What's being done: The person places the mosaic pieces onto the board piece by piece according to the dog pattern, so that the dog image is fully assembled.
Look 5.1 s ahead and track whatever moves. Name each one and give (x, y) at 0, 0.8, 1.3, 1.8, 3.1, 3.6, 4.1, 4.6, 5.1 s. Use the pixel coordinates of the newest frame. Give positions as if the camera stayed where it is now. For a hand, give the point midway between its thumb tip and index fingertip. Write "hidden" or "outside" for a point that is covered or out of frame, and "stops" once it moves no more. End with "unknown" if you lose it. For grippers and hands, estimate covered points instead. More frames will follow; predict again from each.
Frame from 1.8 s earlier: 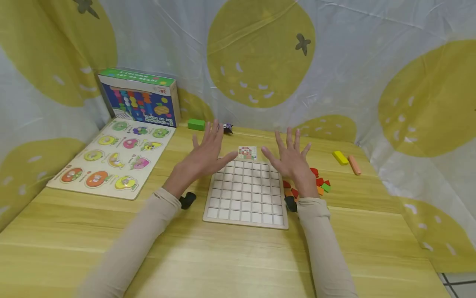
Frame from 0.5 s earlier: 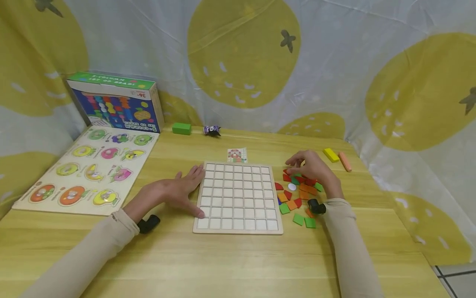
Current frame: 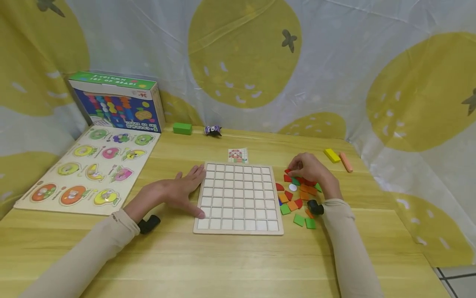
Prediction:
red quarter-circle tile: (288, 171) (267, 165) (237, 167) (221, 167) stops
right hand: (284, 173) (262, 163) (234, 167) (217, 167) (220, 161) (274, 158) (298, 171) (303, 185) (300, 189)

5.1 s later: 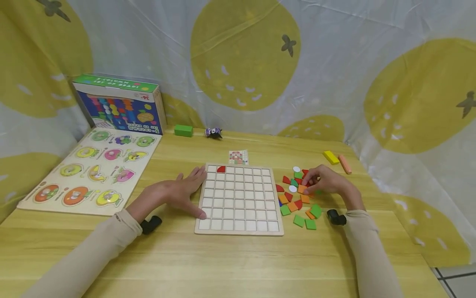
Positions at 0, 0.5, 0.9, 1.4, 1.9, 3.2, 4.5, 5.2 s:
orange square tile: (302, 190) (297, 182) (279, 177) (243, 170) (231, 168) stops
right hand: (299, 190) (294, 181) (275, 173) (240, 167) (228, 163) (227, 167) (301, 170) (304, 174)

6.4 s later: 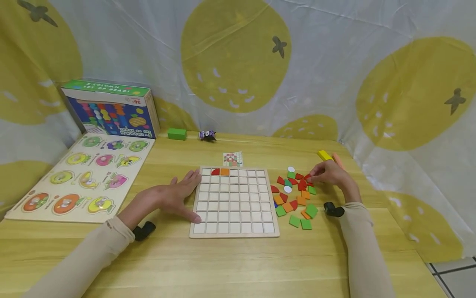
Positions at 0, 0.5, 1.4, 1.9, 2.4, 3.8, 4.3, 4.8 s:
red quarter-circle tile: (307, 177) (304, 169) (268, 165) (239, 165) (234, 171) stops
right hand: (305, 179) (299, 173) (264, 164) (235, 165) (229, 170) (269, 186) (268, 190) (268, 186)

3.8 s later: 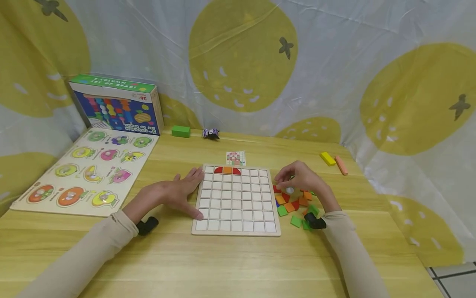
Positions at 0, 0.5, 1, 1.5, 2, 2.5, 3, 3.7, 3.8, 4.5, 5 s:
red quarter-circle tile: (277, 189) (276, 188) (277, 180) (275, 183) (256, 182) (233, 177) (212, 176) stops
right hand: (272, 186) (270, 190) (270, 186) (268, 188) (253, 182) (228, 174) (208, 172) (204, 173) (204, 174) (216, 167) (262, 168)

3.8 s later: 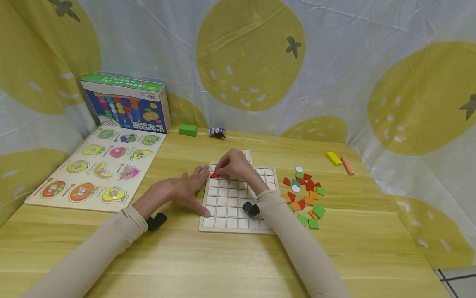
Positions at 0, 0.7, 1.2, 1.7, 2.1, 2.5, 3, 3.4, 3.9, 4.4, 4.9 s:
round white eye tile: (296, 189) (296, 189) (296, 189) (296, 189) (296, 188) (296, 188) (293, 185) (294, 185) (289, 175) (247, 172) (228, 172)
right hand: (211, 172) (222, 165) (269, 167) (289, 184) (291, 189) (291, 190) (291, 188) (289, 187) (282, 179) (241, 174) (223, 170)

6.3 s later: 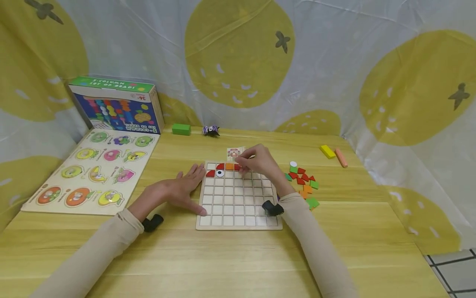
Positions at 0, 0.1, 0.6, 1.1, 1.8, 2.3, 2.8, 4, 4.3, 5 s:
round white eye tile: (293, 164) (293, 164) (293, 164) (293, 164) (292, 164) (292, 164) (287, 160) (276, 170) (274, 172) (243, 174)
right hand: (232, 161) (238, 159) (279, 155) (289, 159) (289, 164) (289, 165) (282, 163) (272, 169) (269, 170) (240, 173)

